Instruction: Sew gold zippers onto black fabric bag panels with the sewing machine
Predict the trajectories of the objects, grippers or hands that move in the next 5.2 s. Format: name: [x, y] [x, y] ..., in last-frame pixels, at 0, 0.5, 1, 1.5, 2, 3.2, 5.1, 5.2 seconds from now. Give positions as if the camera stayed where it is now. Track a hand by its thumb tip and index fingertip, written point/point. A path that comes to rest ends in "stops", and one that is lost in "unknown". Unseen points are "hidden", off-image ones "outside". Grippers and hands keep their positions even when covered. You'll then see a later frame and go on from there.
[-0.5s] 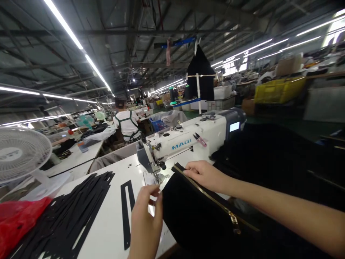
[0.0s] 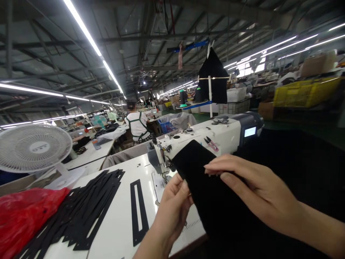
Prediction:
black fabric panel with gold zipper: [226, 209] [205, 223] [210, 224] [208, 214] [212, 208] [210, 214] [202, 202] [201, 204]
left hand: [188, 184]/[191, 184] [171, 201]/[169, 208] [172, 198]/[171, 209] [184, 242]/[172, 197] [187, 246]/[170, 193] [184, 240]/[170, 191] unknown
right hand: [217, 178]/[204, 174] [206, 196]/[211, 198] [201, 174]/[202, 186] [200, 180]/[203, 183] [211, 175]/[214, 179] [196, 174]/[192, 168] [171, 206]/[164, 193] [173, 201]/[167, 189]

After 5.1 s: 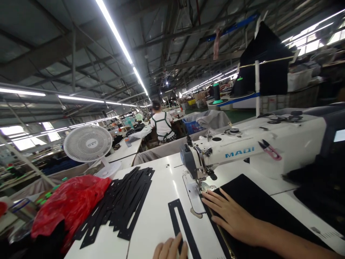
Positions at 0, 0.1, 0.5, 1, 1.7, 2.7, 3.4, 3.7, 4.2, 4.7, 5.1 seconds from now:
black fabric panel with gold zipper: [259, 223] [258, 226] [268, 241] [266, 239] [256, 223] [258, 220] [255, 215] [254, 212] [245, 201] [249, 203] [251, 207]
black slotted zipper facing strip: [183, 232] [186, 234] [196, 244] [222, 238] [220, 225] [216, 221] [214, 212] [216, 214] [213, 206] [216, 209] [217, 213]
right hand: [212, 217]/[202, 200] [214, 212]/[205, 196] [219, 210]/[210, 197] [223, 212]/[209, 199] [221, 210]/[208, 196] [215, 209]/[204, 194] [220, 206]/[210, 190] [217, 206]/[206, 190] [214, 201]/[203, 188] stops

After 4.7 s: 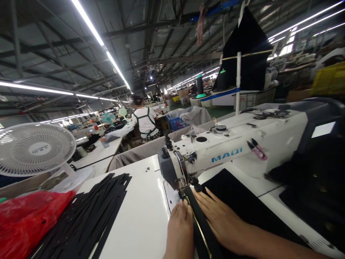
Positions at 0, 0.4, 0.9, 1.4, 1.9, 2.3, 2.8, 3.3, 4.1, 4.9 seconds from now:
black fabric panel with gold zipper: [237, 216] [239, 221] [233, 212] [241, 230] [243, 227] [243, 228] [243, 230] [234, 216] [219, 192] [219, 190]
black slotted zipper facing strip: [201, 227] [202, 233] [197, 223] [201, 231] [198, 224] [199, 227] [201, 232] [197, 220] [188, 195] [184, 195]
left hand: [184, 213]/[192, 206] [188, 215]/[193, 206] [186, 213]/[194, 209] [193, 248]/[203, 232] [192, 253]/[203, 236] [193, 252]/[207, 240] [195, 252]/[206, 237] [193, 235]/[202, 228] [181, 208]/[189, 206] [187, 223]/[193, 209]
right hand: [201, 217]/[187, 200] [201, 217]/[188, 200] [198, 210]/[185, 196] outside outside outside outside outside [193, 213]/[185, 215] [191, 195]/[188, 199]

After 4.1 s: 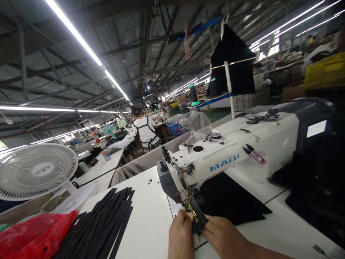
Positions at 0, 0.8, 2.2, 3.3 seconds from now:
black fabric panel with gold zipper: [224, 201] [224, 200] [222, 199] [219, 196]
left hand: [187, 223]/[195, 219] [193, 240]/[199, 223] [192, 236]/[201, 229] [192, 232]/[200, 230]
right hand: [199, 228]/[191, 230] [196, 207]/[193, 212] [208, 220]/[195, 212] [205, 223]/[194, 221]

